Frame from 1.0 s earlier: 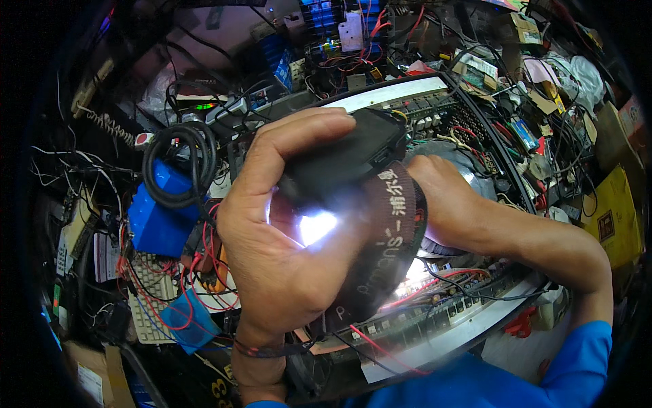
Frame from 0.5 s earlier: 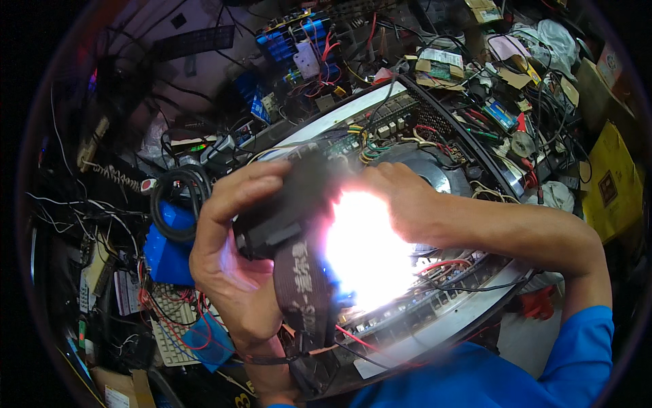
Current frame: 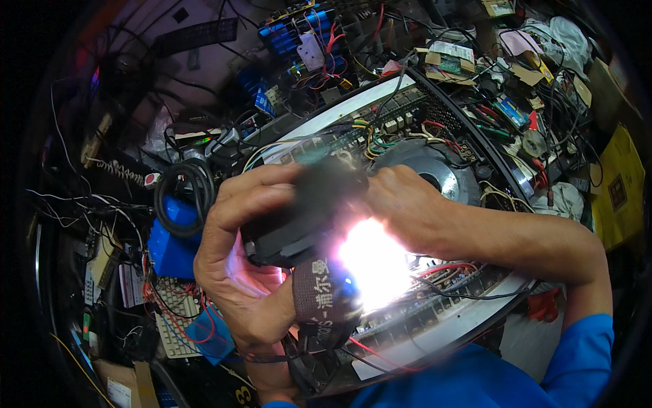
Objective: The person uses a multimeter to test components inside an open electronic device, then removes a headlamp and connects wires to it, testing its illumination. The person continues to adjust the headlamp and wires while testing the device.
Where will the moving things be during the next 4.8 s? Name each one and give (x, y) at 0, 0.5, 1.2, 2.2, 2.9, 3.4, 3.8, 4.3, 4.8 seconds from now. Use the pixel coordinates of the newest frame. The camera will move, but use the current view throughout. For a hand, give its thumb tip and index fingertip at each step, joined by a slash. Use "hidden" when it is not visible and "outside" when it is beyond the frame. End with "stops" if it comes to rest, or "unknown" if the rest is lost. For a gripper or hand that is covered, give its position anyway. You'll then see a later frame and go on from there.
black headlamp with printed strap: (304, 216) (302, 217) (299, 214) (275, 191) (260, 197) (284, 253) (282, 235) (284, 209) (280, 211)
left hand: (341, 256)/(288, 188) (330, 258)/(281, 187) (327, 253)/(282, 189) (329, 237)/(250, 180) (304, 216)/(234, 197) (356, 281)/(246, 241) (378, 248)/(259, 209) (352, 204)/(269, 185) (353, 212)/(255, 185)
right hand: (360, 220)/(349, 206) (356, 226)/(357, 216) (364, 216)/(362, 208) (381, 239)/(383, 237) (395, 253)/(409, 259) (394, 262)/(387, 244) (396, 254)/(393, 243) (395, 253)/(379, 236) (403, 249)/(399, 242)

